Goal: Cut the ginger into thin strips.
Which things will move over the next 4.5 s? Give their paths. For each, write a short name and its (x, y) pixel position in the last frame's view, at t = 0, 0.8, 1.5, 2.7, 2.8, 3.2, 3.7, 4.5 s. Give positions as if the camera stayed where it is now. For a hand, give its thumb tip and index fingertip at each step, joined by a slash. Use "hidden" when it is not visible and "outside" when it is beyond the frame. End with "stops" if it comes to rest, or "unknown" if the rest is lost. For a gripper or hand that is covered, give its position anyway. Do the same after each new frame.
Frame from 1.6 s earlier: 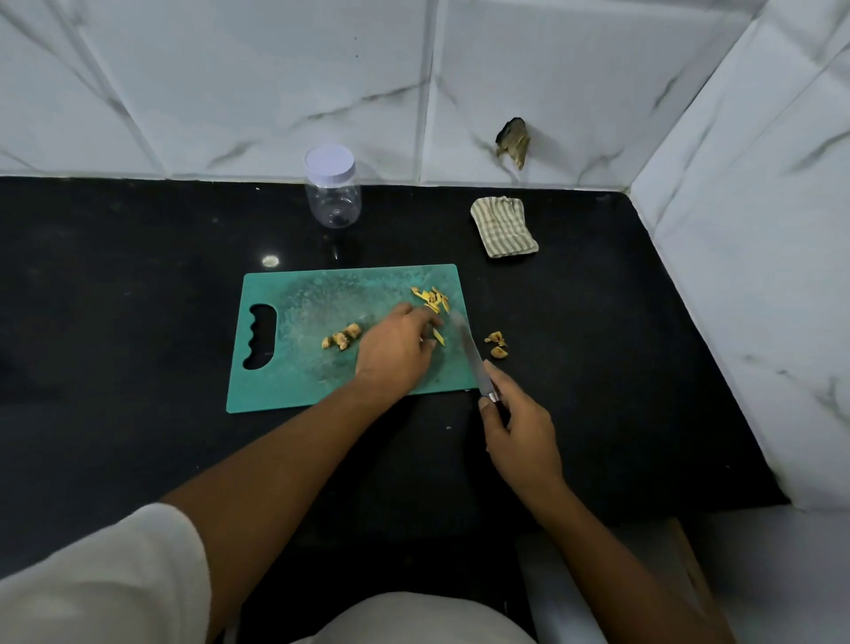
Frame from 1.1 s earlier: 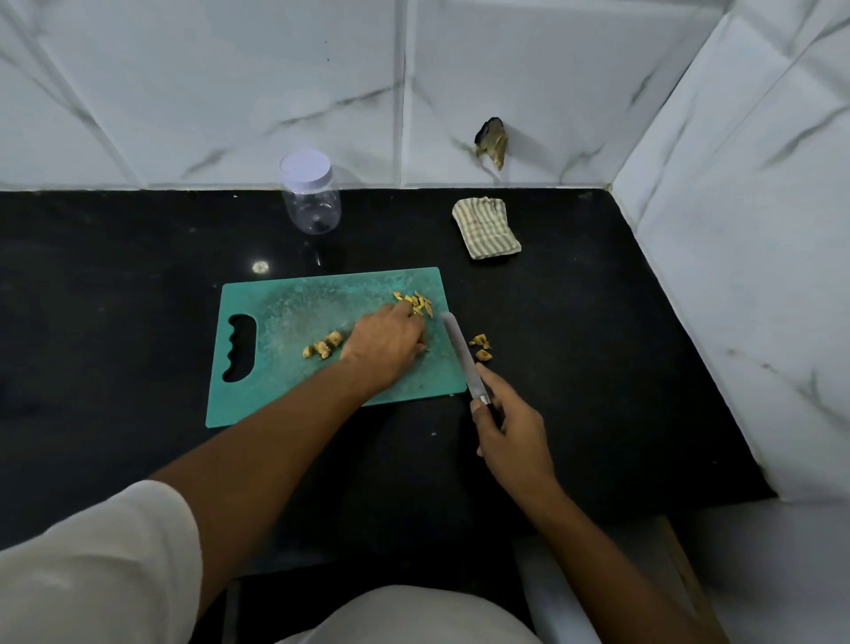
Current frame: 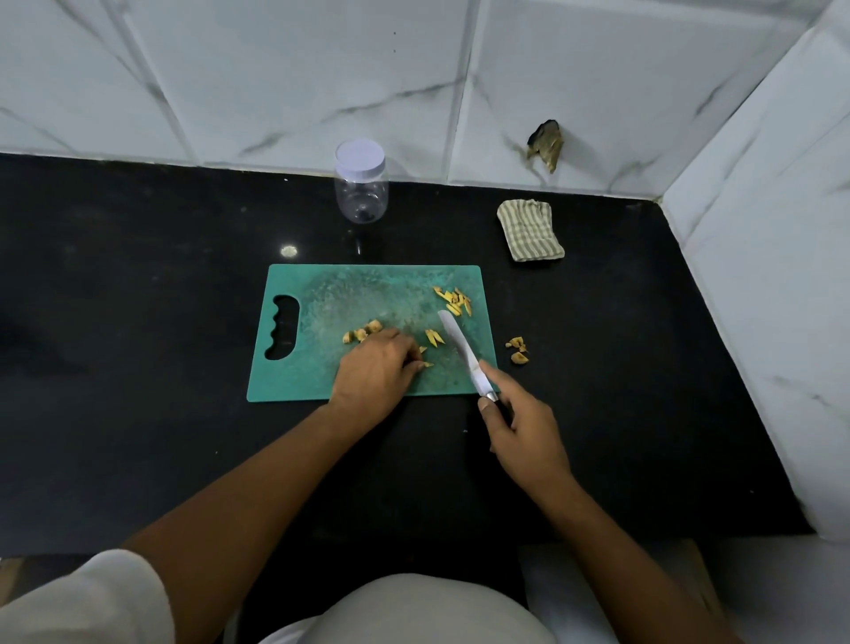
steel kitchen knife: (477, 372) (466, 380) (453, 370) (453, 372) (456, 376) (464, 370) stops
small ginger chunk: (375, 325) (375, 325) (375, 325) (375, 325) (375, 325) (376, 327) (413, 353) (414, 355)
left hand: (424, 359)/(415, 357) (414, 352)/(407, 351) (402, 349)/(393, 352) (370, 314)/(375, 303) (358, 319)/(361, 307) (379, 331)/(374, 319) (410, 358)/(418, 338) (419, 354)/(412, 349)
right hand: (485, 400)/(481, 360) (483, 412)/(474, 368) (481, 401)/(465, 363) (472, 403)/(464, 363) (471, 402)/(463, 364) (476, 402)/(471, 364) stops

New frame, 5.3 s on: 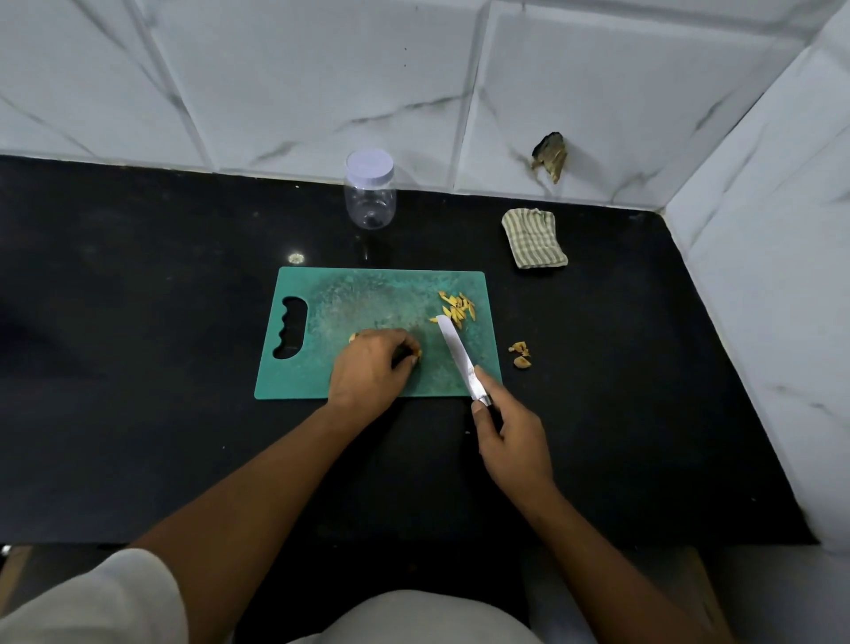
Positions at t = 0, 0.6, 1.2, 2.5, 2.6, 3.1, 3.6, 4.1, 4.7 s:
steel kitchen knife: (470, 374) (465, 378) (444, 381) (443, 375) (441, 372) (453, 384) (450, 383) stops
right hand: (479, 405)/(477, 367) (474, 407)/(471, 366) (453, 412)/(451, 366) (465, 428)/(455, 365) (463, 426)/(453, 364) (463, 414)/(459, 366) (462, 417)/(455, 367) stops

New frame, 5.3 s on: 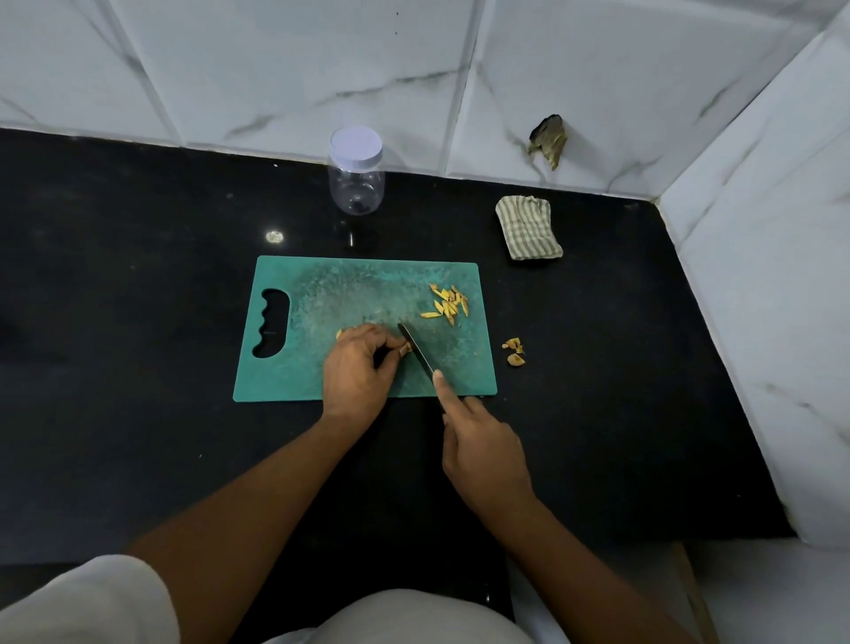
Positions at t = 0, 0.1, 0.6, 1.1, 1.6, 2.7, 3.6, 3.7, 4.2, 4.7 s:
steel kitchen knife: (433, 373) (432, 374) (431, 374) (423, 360) (422, 359) (432, 381) (436, 387) (435, 386) (434, 386) (444, 387)
right hand: (450, 424)/(443, 367) (449, 424)/(441, 367) (448, 421)/(440, 363) (441, 407)/(434, 350) (439, 408)/(433, 349) (448, 426)/(440, 369) (443, 397)/(453, 426) (443, 396)/(454, 423) (438, 393)/(447, 426) (454, 395)/(460, 430)

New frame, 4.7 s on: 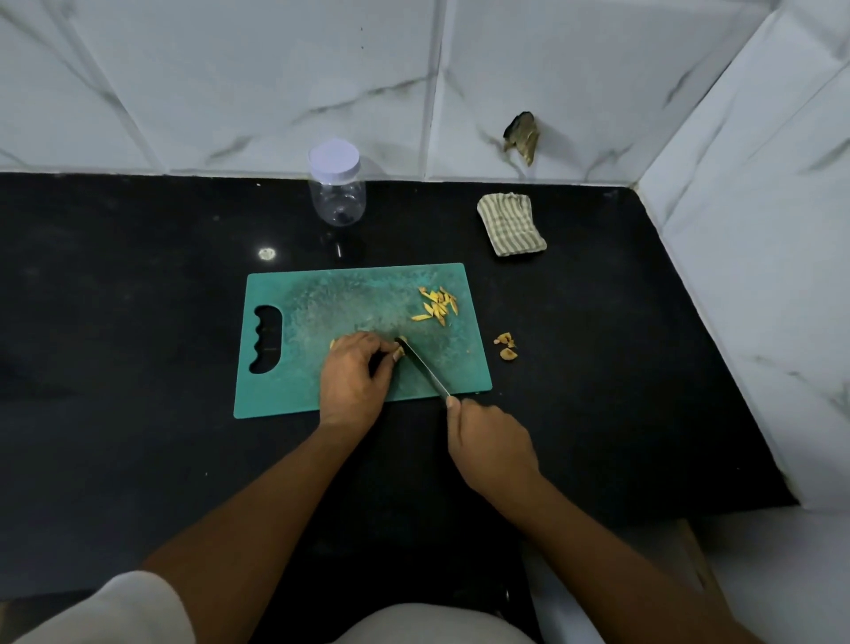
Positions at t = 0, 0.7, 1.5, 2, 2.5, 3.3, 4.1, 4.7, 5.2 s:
right hand: (449, 393)/(459, 428) (436, 395)/(441, 434) (429, 394)/(439, 419) (430, 394)/(443, 413) (429, 395)/(444, 411) (432, 396)/(448, 409) (431, 403)/(448, 417) (424, 388)/(439, 406) (436, 402)/(453, 418)

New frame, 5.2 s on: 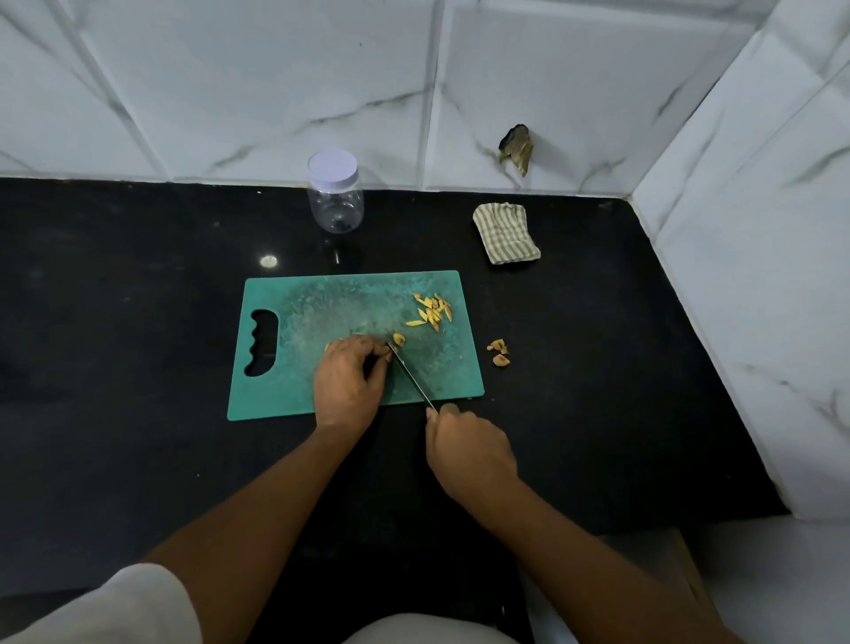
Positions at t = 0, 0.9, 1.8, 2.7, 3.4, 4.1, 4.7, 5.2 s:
steel kitchen knife: (426, 397) (439, 388) (434, 386) (434, 380) (426, 379) (430, 385) (427, 378) (427, 390)
right hand: (428, 407)/(445, 424) (446, 401)/(460, 425) (439, 394)/(450, 420) (441, 391)/(448, 430) (430, 388)/(439, 423) (435, 397)/(444, 426) (431, 387)/(442, 406) (428, 404)/(438, 431)

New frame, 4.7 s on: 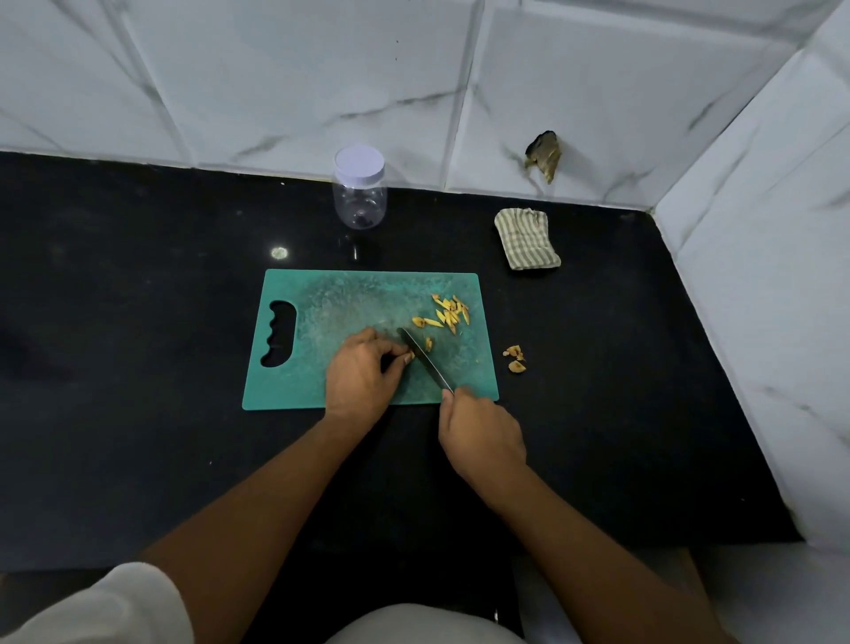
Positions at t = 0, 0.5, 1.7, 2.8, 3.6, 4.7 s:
steel kitchen knife: (442, 380) (442, 392) (443, 393) (440, 399) (448, 400) (453, 347)
left hand: (406, 355)/(402, 352) (409, 359)/(406, 346) (409, 358)/(402, 354) (402, 363)/(402, 358) (385, 354)/(394, 348) (338, 333)/(342, 321)
right hand: (446, 389)/(456, 408) (443, 405)/(451, 434) (443, 408)/(450, 431) (441, 413)/(449, 431) (457, 418)/(470, 438) (458, 357)/(473, 377)

